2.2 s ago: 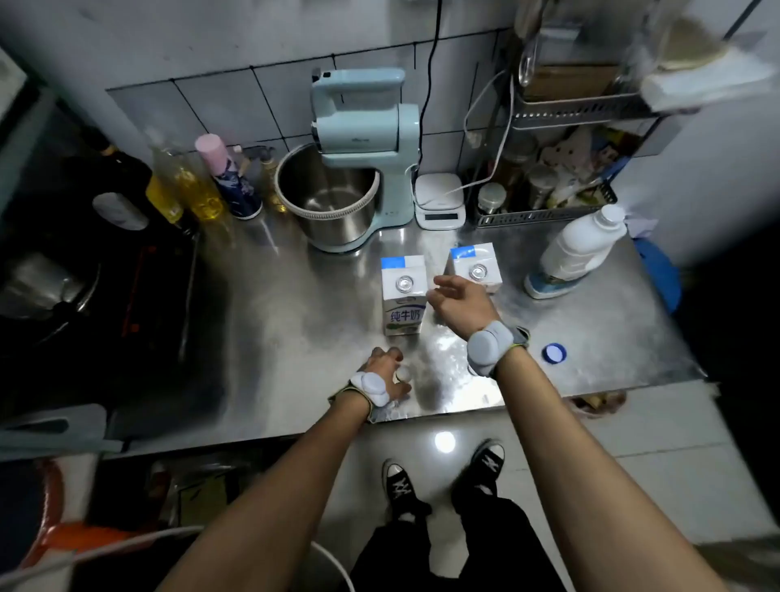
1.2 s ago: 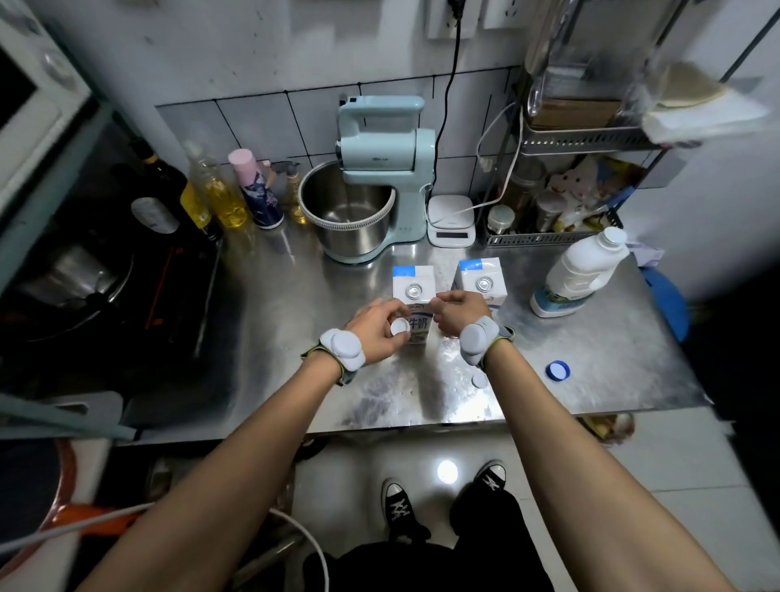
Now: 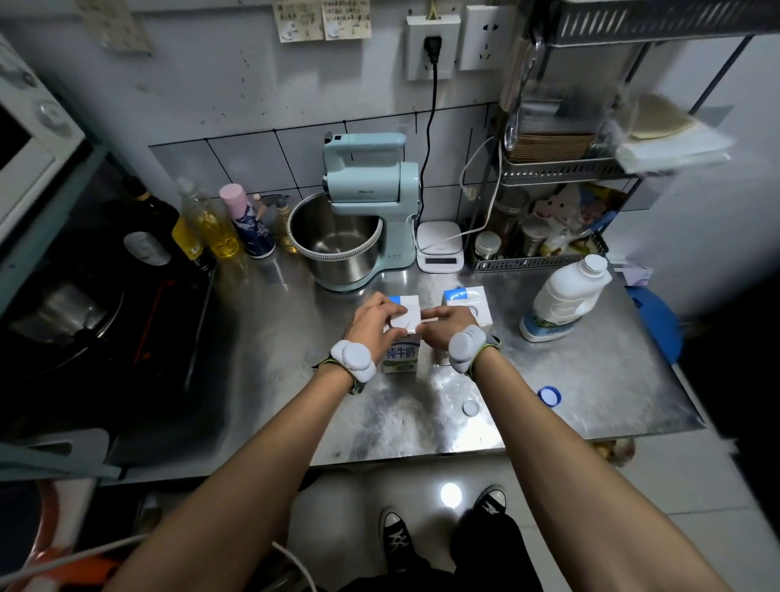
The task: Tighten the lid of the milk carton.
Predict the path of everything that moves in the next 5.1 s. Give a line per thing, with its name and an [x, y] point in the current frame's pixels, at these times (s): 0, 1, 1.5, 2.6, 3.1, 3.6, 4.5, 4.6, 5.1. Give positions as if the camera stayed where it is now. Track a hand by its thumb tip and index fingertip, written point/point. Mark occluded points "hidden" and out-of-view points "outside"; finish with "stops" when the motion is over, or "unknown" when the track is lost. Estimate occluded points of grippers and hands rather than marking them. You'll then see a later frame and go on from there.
white carton cap: [470, 408] [470, 408] [470, 408] hidden [473, 406] [463, 372] [471, 312] stops
left hand: [402, 332]/[401, 311] [407, 330]/[403, 310] [405, 328]/[397, 312] [481, 415]/[478, 393] [472, 414]/[480, 397] [467, 377]/[463, 363] [479, 323]/[477, 303] stops
right hand: [417, 329]/[418, 318] [415, 325]/[420, 319] [416, 323]/[416, 314] [498, 304]/[501, 306] [487, 310]/[488, 308] stops

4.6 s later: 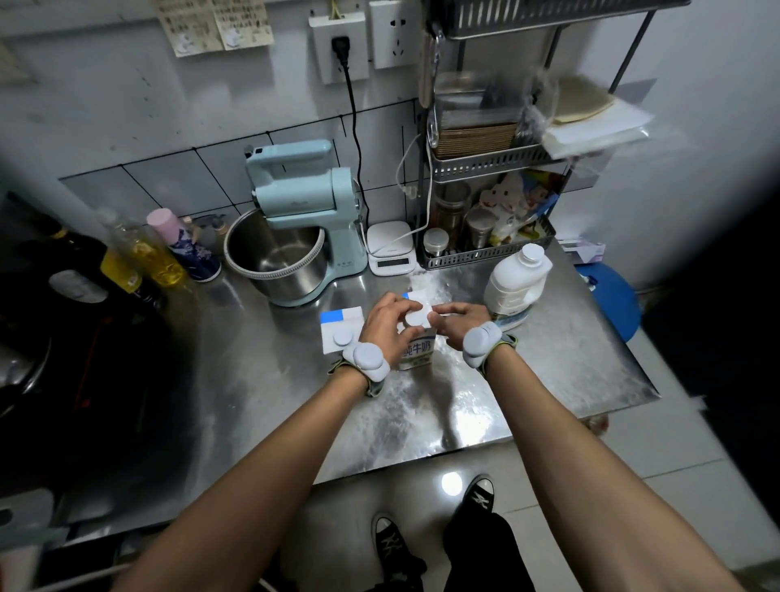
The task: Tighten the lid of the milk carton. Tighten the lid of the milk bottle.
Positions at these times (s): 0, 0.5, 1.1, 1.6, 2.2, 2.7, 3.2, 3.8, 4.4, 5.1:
blue bottle cap: [506, 388] [506, 388] [506, 388] [506, 388] [506, 388] [506, 388] [506, 388] [512, 387] [494, 307] [536, 247]
left hand: [423, 327]/[418, 306] [419, 327]/[418, 306] [422, 328]/[412, 301] [425, 327]/[410, 304] [423, 322]/[404, 308] [416, 320]/[412, 302] [464, 330]/[458, 317] [525, 398]/[505, 372] [504, 308]/[490, 291] [553, 256]/[532, 232]
right hand: [431, 316]/[433, 312] [430, 315]/[433, 311] [431, 314]/[433, 312] [429, 314]/[433, 312] [430, 314]/[433, 311] [431, 312]/[433, 310] [509, 333]/[504, 329] [545, 283]/[544, 260] [535, 267]/[532, 267] [546, 271]/[541, 272]

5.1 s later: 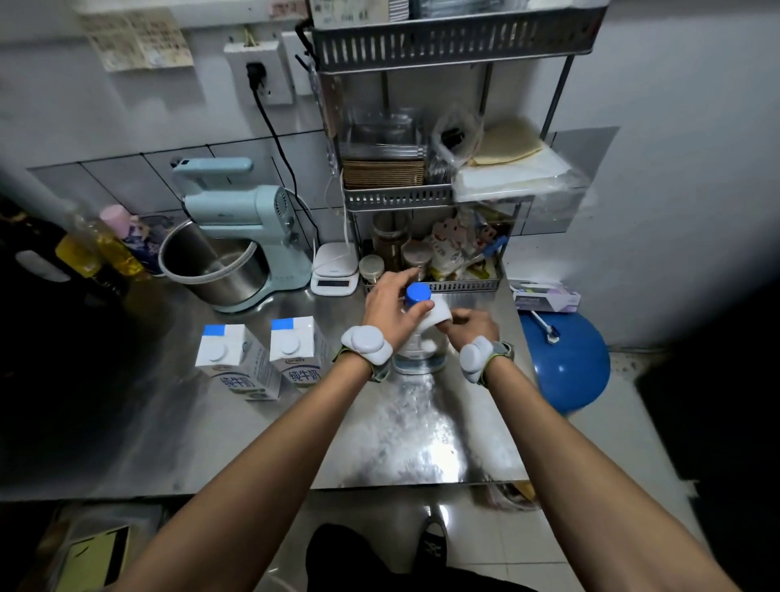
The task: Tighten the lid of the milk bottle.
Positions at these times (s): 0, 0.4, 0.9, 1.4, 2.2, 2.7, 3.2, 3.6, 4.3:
left hand: [430, 304]/[418, 275] [432, 308]/[426, 282] [434, 314]/[431, 278] [432, 315]/[422, 281] [429, 308]/[429, 288] [429, 306]/[422, 287] [432, 305]/[416, 291] [438, 306]/[414, 287] [421, 308]/[422, 288]

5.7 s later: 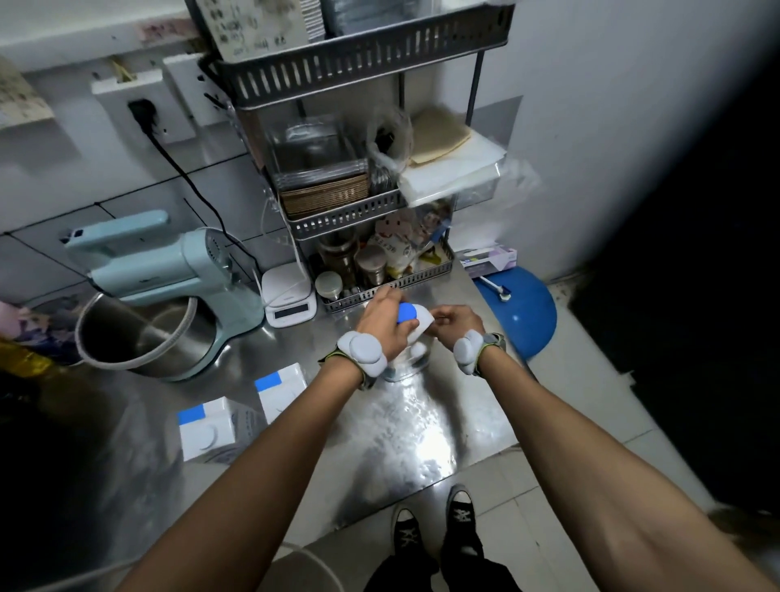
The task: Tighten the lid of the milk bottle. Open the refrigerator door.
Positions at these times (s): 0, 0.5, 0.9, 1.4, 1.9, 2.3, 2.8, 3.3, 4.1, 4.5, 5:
left hand: [413, 317]/[404, 301] [515, 291]/[517, 279] [745, 295]/[742, 291] outside outside outside outside outside outside outside outside
right hand: [422, 328]/[424, 318] [553, 315]/[552, 308] outside outside outside outside outside outside outside outside outside

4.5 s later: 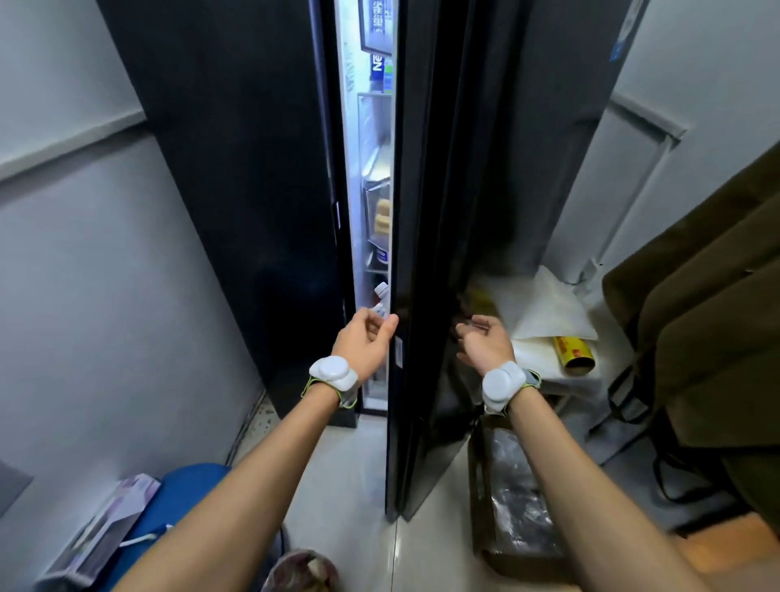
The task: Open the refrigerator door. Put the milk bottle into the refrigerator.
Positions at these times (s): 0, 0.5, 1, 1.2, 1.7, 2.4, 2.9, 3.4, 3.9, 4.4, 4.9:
blue bottle cap: outside outside outside outside outside outside outside outside outside outside [329, 322]
white plastic milk bottle: outside outside outside outside outside outside outside outside outside outside [335, 384]
black refrigerator door: [481, 232] [521, 261] [578, 278] [584, 278] [568, 290] [591, 131] stops
left hand: [398, 317]/[389, 330] [476, 357]/[470, 364] [557, 382]/[533, 388] [564, 387]/[545, 392] [441, 450]/[439, 453] outside outside outside outside outside [330, 383]/[310, 336]
right hand: [458, 321]/[468, 316] [532, 350]/[521, 345] [606, 362]/[584, 362] [604, 363]/[590, 363] [558, 423]/[548, 425] outside outside outside outside [176, 579]/[181, 572] [355, 348]/[355, 349]

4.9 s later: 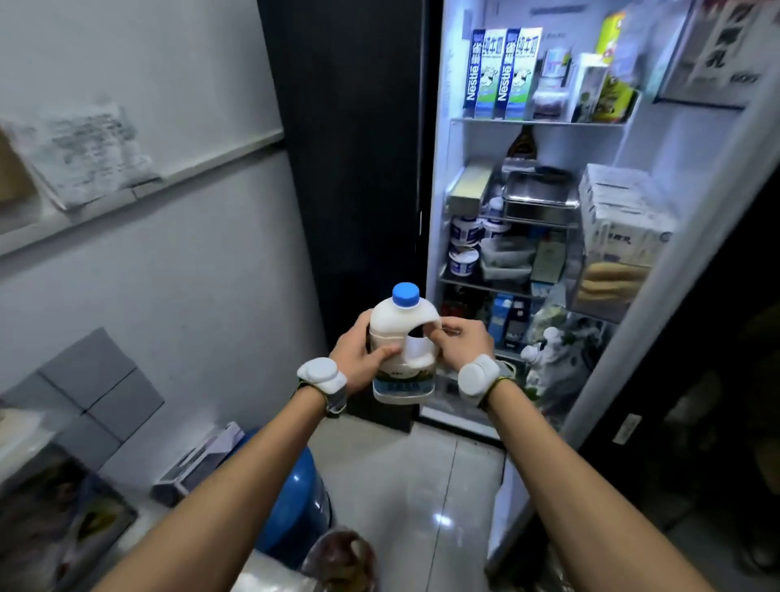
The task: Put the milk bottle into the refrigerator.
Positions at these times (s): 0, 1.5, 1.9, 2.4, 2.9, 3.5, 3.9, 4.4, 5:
blue bottle cap: [406, 294] [485, 24] outside [505, 4] [503, 4] [508, 7] [507, 7] stops
white plastic milk bottle: [403, 347] [473, 84] [490, 58] [497, 61] [497, 61] [502, 60] [501, 58] stops
left hand: [399, 344]/[389, 306] [470, 73]/[467, 59] [487, 50]/[484, 35] [494, 61]/[482, 45] [492, 82]/[478, 63] [491, 82]/[481, 63] [489, 82]/[480, 66] [457, 106]/[460, 106] [403, 164]/[404, 169]
right hand: [424, 320]/[423, 324] [496, 55]/[504, 67] [509, 32]/[512, 47] [515, 36]/[523, 45] [504, 60]/[515, 54] [509, 61]/[522, 59] [507, 69]/[516, 66] [496, 111]/[500, 102] [432, 177]/[432, 172]

